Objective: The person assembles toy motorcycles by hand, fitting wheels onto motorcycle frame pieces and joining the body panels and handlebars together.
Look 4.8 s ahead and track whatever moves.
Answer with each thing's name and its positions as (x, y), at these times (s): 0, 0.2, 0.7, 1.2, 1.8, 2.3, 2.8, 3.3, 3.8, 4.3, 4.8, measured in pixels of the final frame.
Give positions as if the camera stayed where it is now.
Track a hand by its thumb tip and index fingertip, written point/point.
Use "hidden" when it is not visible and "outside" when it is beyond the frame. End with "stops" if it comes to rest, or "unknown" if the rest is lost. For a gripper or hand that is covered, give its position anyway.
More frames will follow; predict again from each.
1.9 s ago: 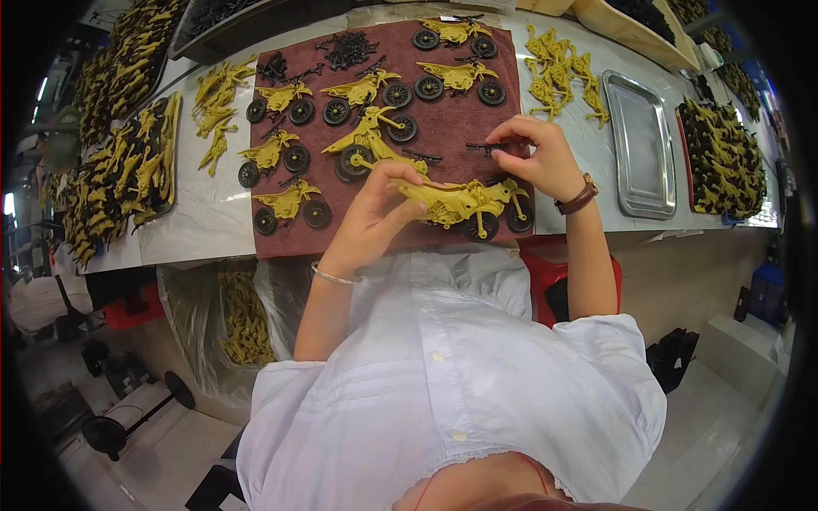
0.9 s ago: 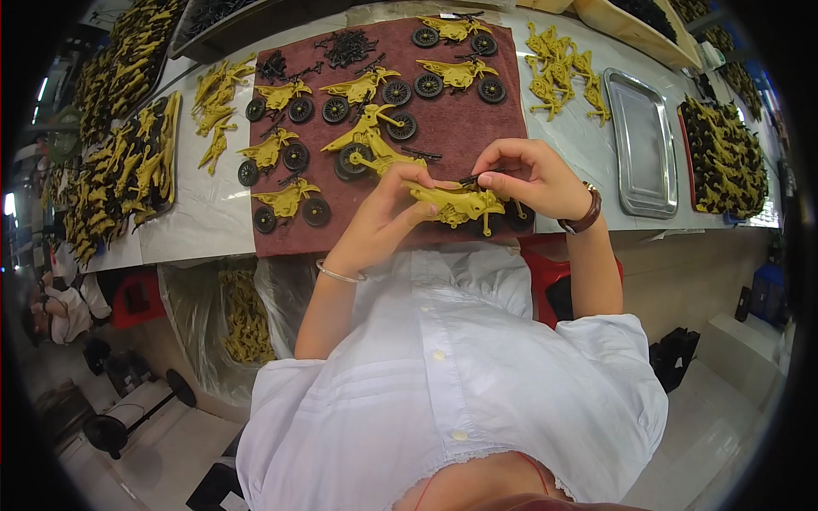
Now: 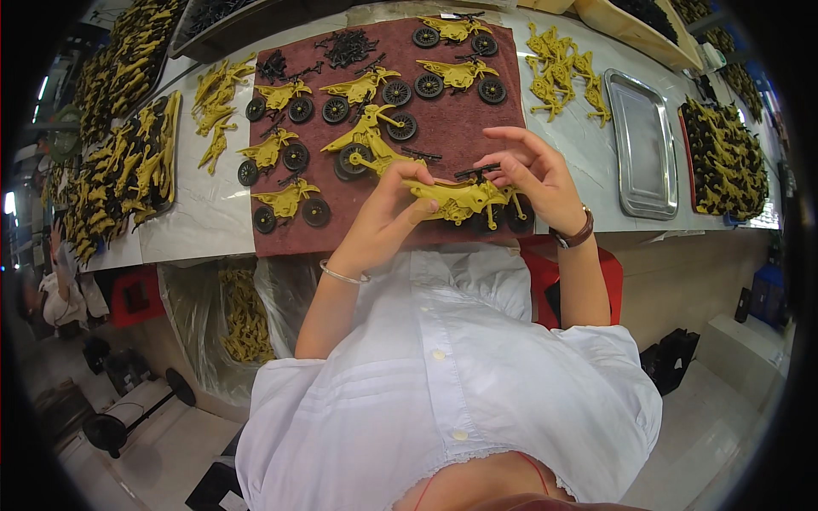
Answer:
yellow toy motorcycle: (460, 201) (459, 200) (458, 201) (466, 188) (477, 172) (483, 185) (481, 183) (483, 184) (485, 186) (488, 189) (493, 187)
black toy handlebar: (477, 171) (481, 173) (486, 180) (502, 170) (518, 176) hidden hidden hidden hidden hidden hidden
left hand: (436, 207)/(430, 182) (438, 207)/(432, 179) (443, 205)/(435, 170) (434, 180)/(438, 164) (450, 199)/(455, 185) (458, 217)/(459, 208) (448, 199)/(448, 178) (451, 201)/(453, 184) (458, 210)/(455, 180) (457, 209)/(447, 172) (462, 212)/(451, 175)
right hand: (495, 174)/(486, 143) (488, 201)/(487, 149) (488, 199)/(484, 179) (486, 203)/(491, 172) (489, 191)/(494, 167) (475, 208)/(475, 187) (472, 207)/(474, 190) (473, 204)/(475, 188) (473, 205)/(477, 185) (474, 208)/(475, 179) (481, 201)/(476, 178)

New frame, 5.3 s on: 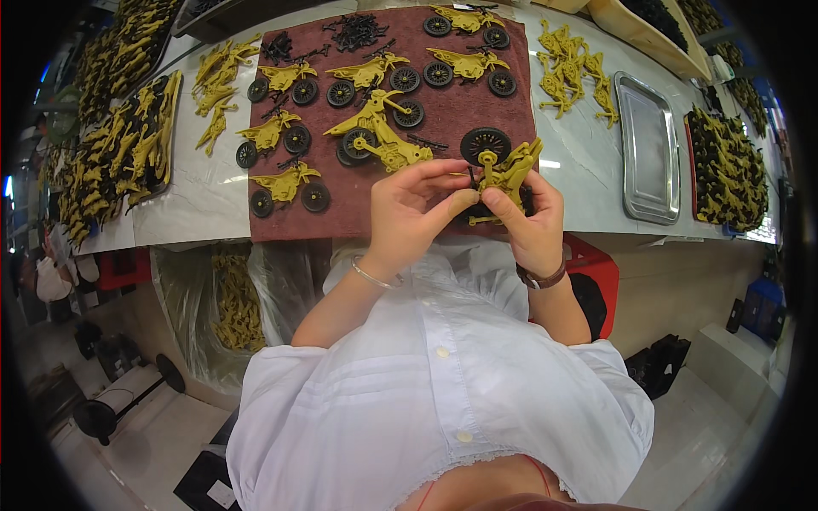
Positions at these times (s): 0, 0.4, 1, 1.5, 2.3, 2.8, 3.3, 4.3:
yellow toy motorcycle: (502, 180) (497, 177) (501, 176) (504, 181) (499, 181) (495, 179) (496, 179) (520, 199)
left hand: (470, 200)/(462, 161) (467, 197)/(463, 158) (472, 196)/(467, 157) (474, 208)/(469, 186) (458, 195)/(461, 177) (455, 188)/(462, 172) (454, 193)/(463, 180) (476, 214)/(473, 177)
right hand: (486, 197)/(485, 170) (482, 196)/(479, 169) (485, 196)/(484, 166) (489, 199)/(485, 172) (488, 194)/(482, 173) (482, 195)/(477, 175) (482, 197)/(477, 179) (492, 214)/(495, 190)

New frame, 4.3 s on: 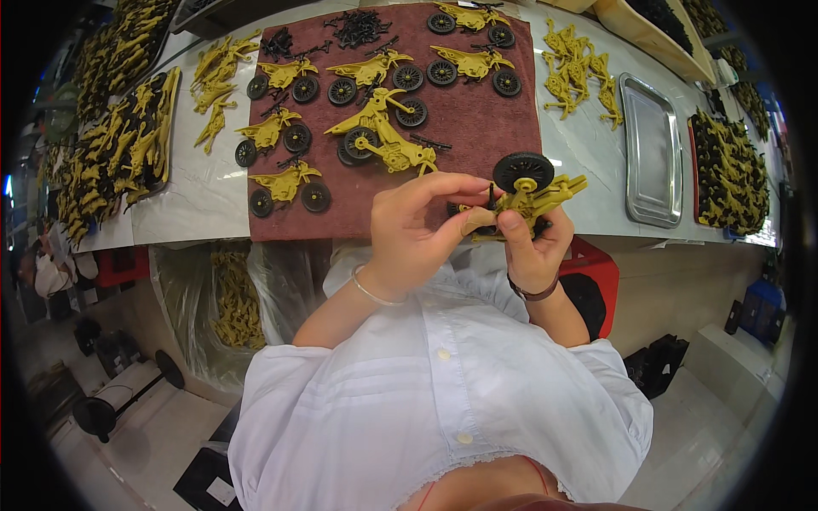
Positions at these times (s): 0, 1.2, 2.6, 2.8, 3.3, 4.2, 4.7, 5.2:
yellow toy motorcycle: (525, 203) (481, 204) (478, 195) (479, 198) (458, 170) (498, 129) stops
black toy handlebar: hidden hidden (426, 171) (435, 175) (409, 146) (505, 102) stops
yellow toy motorcycle: (473, 65) (473, 65) (473, 65) (473, 65) (473, 65) (473, 65) (487, 61) (508, 83)
yellow motorcycle body panel: hidden hidden hidden hidden hidden (570, 127) (580, 145) (568, 105)
left hand: (481, 217)/(478, 180) (471, 216)/(473, 179) (464, 213)/(465, 166) (477, 227)/(477, 172) (467, 206)/(465, 145) (444, 74)/(442, 49) (470, 44)/(456, 37) (474, 52)/(486, 58)
right hand: (497, 218)/(500, 193) (465, 229)/(469, 197) (509, 216)/(521, 166) (502, 213)/(512, 175) (580, 153)/(577, 122) (589, 150)/(591, 135) (595, 176)/(600, 161) (600, 147)/(605, 126)

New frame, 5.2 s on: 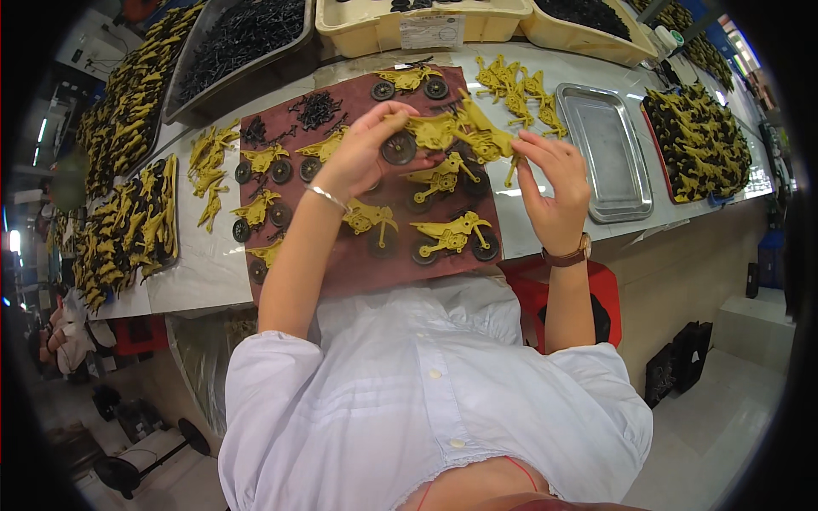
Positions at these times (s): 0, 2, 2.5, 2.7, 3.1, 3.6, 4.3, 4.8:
yellow toy motorcycle: (435, 134) (449, 212) (441, 181) (444, 187) (449, 196) (451, 199) (448, 206) (442, 211)
yellow motorcycle body panel: (487, 138) (449, 205) (444, 173) (447, 179) (455, 189) (457, 192) (454, 199) (449, 203)
left hand: (401, 116)/(413, 117) (441, 216)/(430, 192) (431, 214)/(430, 204) (428, 220)/(428, 209) (428, 218)/(429, 209) (427, 222)/(429, 213) (421, 226)/(425, 226) (411, 228)/(415, 225)
right hand: (528, 166)/(524, 145) (472, 204)/(474, 171) (462, 199)/(471, 180) (455, 210)/(467, 191) (446, 216)/(444, 193) (448, 222)/(446, 199) (440, 232)/(441, 210) (434, 236)/(438, 215)

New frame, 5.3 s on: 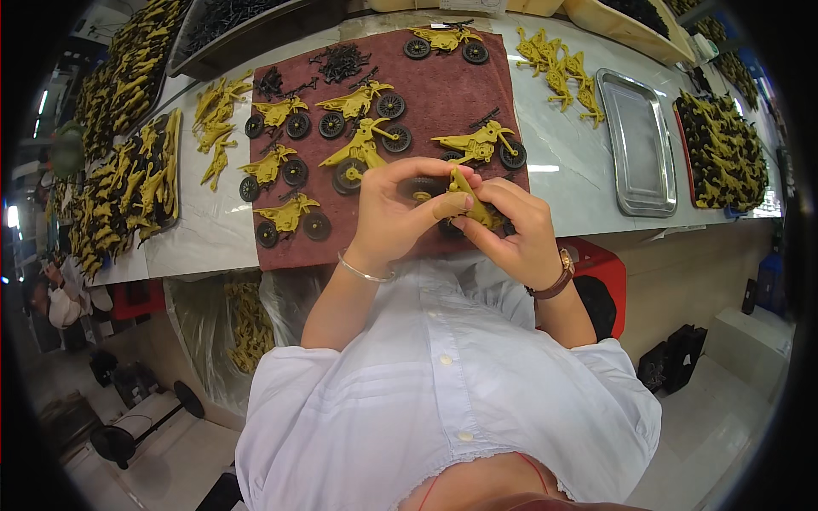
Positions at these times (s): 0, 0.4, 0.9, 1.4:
yellow toy motorcycle: (468, 203) (470, 199) (484, 199) (479, 186)
left hand: (464, 203)/(464, 173) (456, 208)/(457, 176) (475, 222)/(471, 193) (472, 209)/(475, 168)
right hand: (464, 226)/(469, 194) (491, 217)/(493, 182) (498, 205)/(502, 167) (505, 211)/(515, 169)

